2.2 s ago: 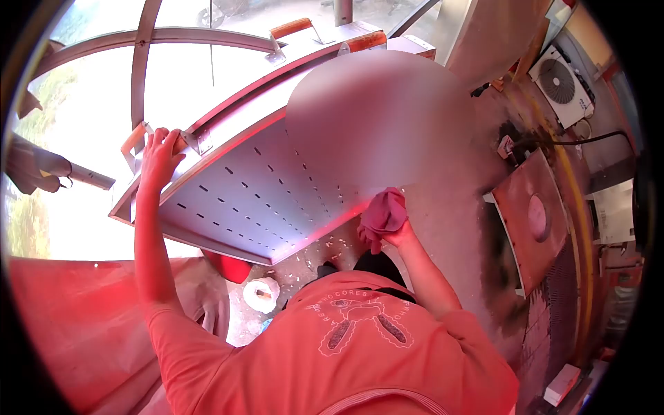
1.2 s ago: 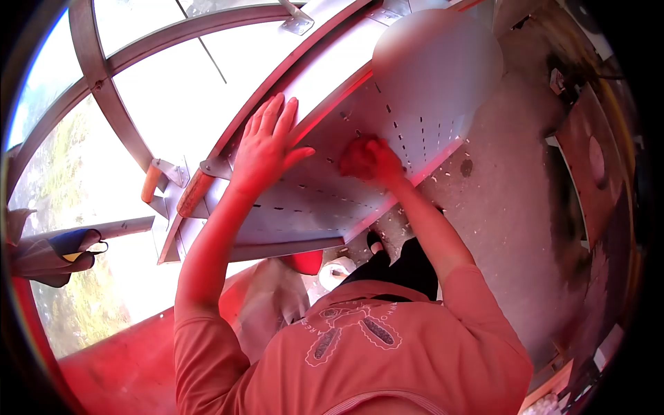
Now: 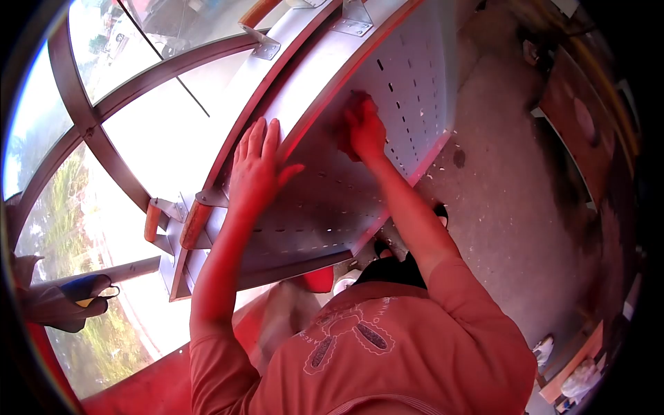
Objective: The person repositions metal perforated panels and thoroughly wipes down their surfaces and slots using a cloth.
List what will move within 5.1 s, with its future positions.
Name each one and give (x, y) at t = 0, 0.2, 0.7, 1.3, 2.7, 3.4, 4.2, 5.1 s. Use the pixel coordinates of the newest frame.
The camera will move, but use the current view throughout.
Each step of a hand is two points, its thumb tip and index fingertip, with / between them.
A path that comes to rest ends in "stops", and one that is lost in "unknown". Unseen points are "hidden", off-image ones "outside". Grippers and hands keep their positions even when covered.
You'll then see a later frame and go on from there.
maroon cleaning cloth: (355, 124) (353, 123) (343, 117) (370, 120) (379, 100) (382, 97) (393, 80) (433, 60)
right hand: (347, 114)/(357, 103) (343, 106)/(354, 94) (341, 104)/(345, 97) (362, 112)/(370, 106) (379, 86)/(386, 78) (379, 88)/(385, 81) (386, 86)/(395, 75) (423, 54)/(436, 45)

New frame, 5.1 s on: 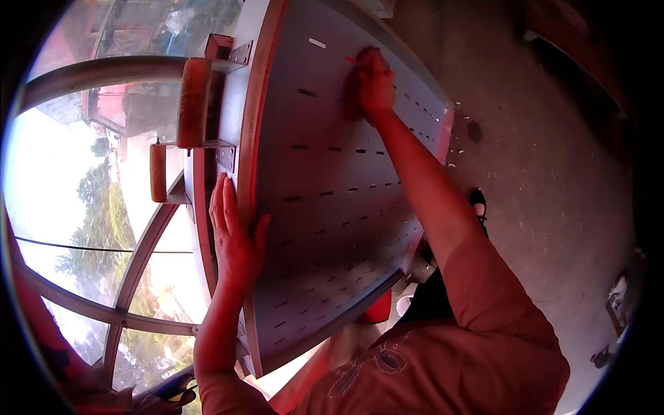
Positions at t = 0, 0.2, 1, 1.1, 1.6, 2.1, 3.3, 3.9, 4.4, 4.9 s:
maroon cleaning cloth: (363, 79) (298, 139) (361, 176) (376, 162) (372, 179) (365, 188) (380, 195) (398, 128) (406, 134) (402, 147)
left hand: (261, 215)/(227, 179) (262, 214)/(229, 177) (264, 214)/(234, 177) (264, 214)/(234, 177) (264, 214)/(234, 179) (262, 213)/(233, 180) (261, 211)/(235, 178) (254, 215)/(229, 181) (246, 224)/(217, 195) (248, 231)/(214, 203)
right hand: (347, 79)/(356, 56) (312, 154)/(318, 130) (357, 177)/(359, 158) (370, 159)/(376, 143) (358, 190)/(368, 166) (351, 193)/(362, 171) (373, 192)/(380, 178) (390, 126)/(396, 112) (400, 139)/(400, 128) (398, 133)/(403, 124)

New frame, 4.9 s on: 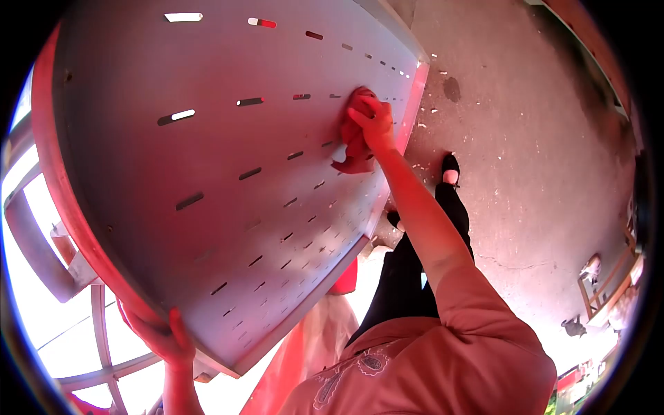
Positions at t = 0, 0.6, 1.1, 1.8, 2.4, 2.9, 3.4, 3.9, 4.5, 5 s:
maroon cleaning cloth: (358, 129) (325, 144) (310, 104) (285, 77) (196, 149) (350, 142) (408, 209) (418, 200) stops
left hand: (169, 309)/(124, 295) (166, 307)/(122, 292) (168, 303)/(120, 291) (172, 307)/(119, 293) (166, 309)/(122, 294) (186, 308)/(143, 314) (289, 180)/(295, 156) (289, 183)/(295, 155) (290, 186)/(294, 161) (294, 189)/(296, 168)
right hand: (352, 110)/(361, 96) (313, 137)/(326, 115) (280, 104)/(297, 69) (265, 83)/(278, 48) (207, 218)/(192, 193) (340, 133)/(359, 112) (407, 191)/(405, 175) (419, 184)/(417, 167) (418, 185)/(415, 168) (415, 179)/(411, 164)

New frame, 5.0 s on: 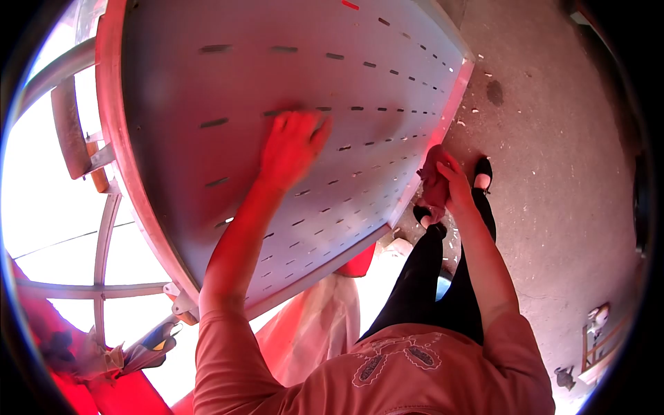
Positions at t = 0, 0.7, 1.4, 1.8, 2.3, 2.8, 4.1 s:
maroon cleaning cloth: (434, 181) (262, 76) (289, 49) (237, 57) (374, 54) (231, 108) (263, 278)
left hand: (312, 137)/(317, 117) (278, 244)/(273, 243) (234, 162)/(201, 131) (287, 211)/(277, 199) (329, 271)/(324, 262) (370, 286)/(363, 286) (497, 377)/(502, 374)
right hand: (438, 160)/(437, 147) (253, 125)/(236, 100) (274, 58)/(271, 22) (226, 117)/(211, 85) (362, 35)/(383, 18) (252, 149)/(221, 145) (288, 279)/(281, 284)

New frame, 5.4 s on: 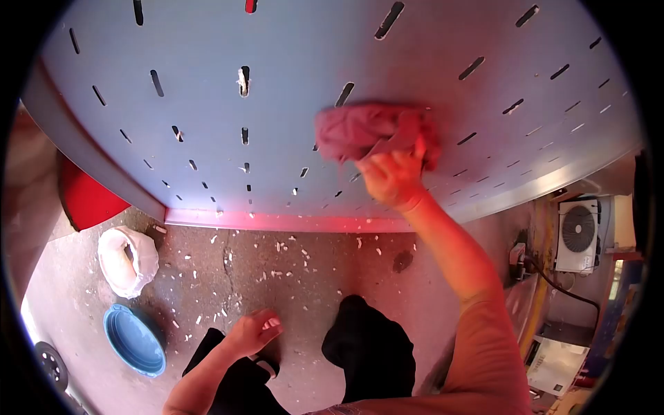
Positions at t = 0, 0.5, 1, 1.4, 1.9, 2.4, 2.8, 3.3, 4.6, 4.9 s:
maroon cleaning cloth: (376, 133) outside (238, 71) (167, 174) outside (252, 246) (239, 252) (268, 277) hidden hidden
left hand: (283, 328)/(278, 323) (281, 316)/(281, 300) (279, 323)/(279, 310) (277, 318)/(278, 305) (271, 313)/(275, 296) (246, 283)/(245, 264) (217, 250)/(213, 233) (259, 268)/(246, 239) unknown

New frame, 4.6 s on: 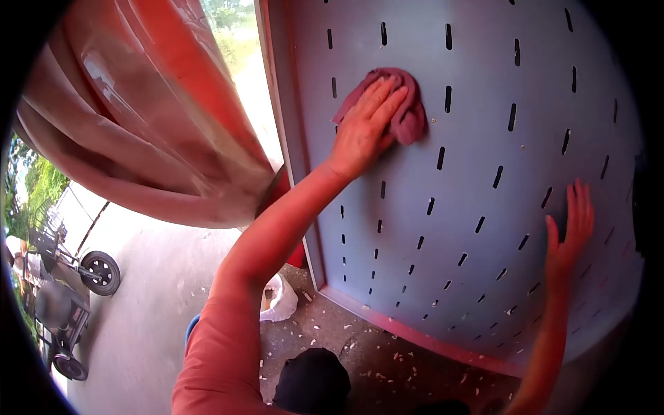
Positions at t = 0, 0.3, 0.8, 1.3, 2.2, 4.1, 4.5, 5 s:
maroon cleaning cloth: (389, 104) (382, 80) (370, 42) (325, 89) (398, 151) (372, 311) (345, 331) (549, 267)
left hand: (393, 124)/(403, 87) (404, 100)/(396, 58) (405, 42)/(385, 11) (339, 96)/(313, 79) (401, 164)/(403, 124) (372, 284)/(360, 280) (331, 307)/(326, 299) (546, 265)/(528, 223)
right hand: (553, 220)/(563, 193) (560, 204)/(570, 178) (560, 203)/(569, 179) (559, 201)/(567, 178) (557, 203)/(569, 180) (546, 212)/(565, 178) (544, 202)/(561, 174) (536, 260)/(553, 199)

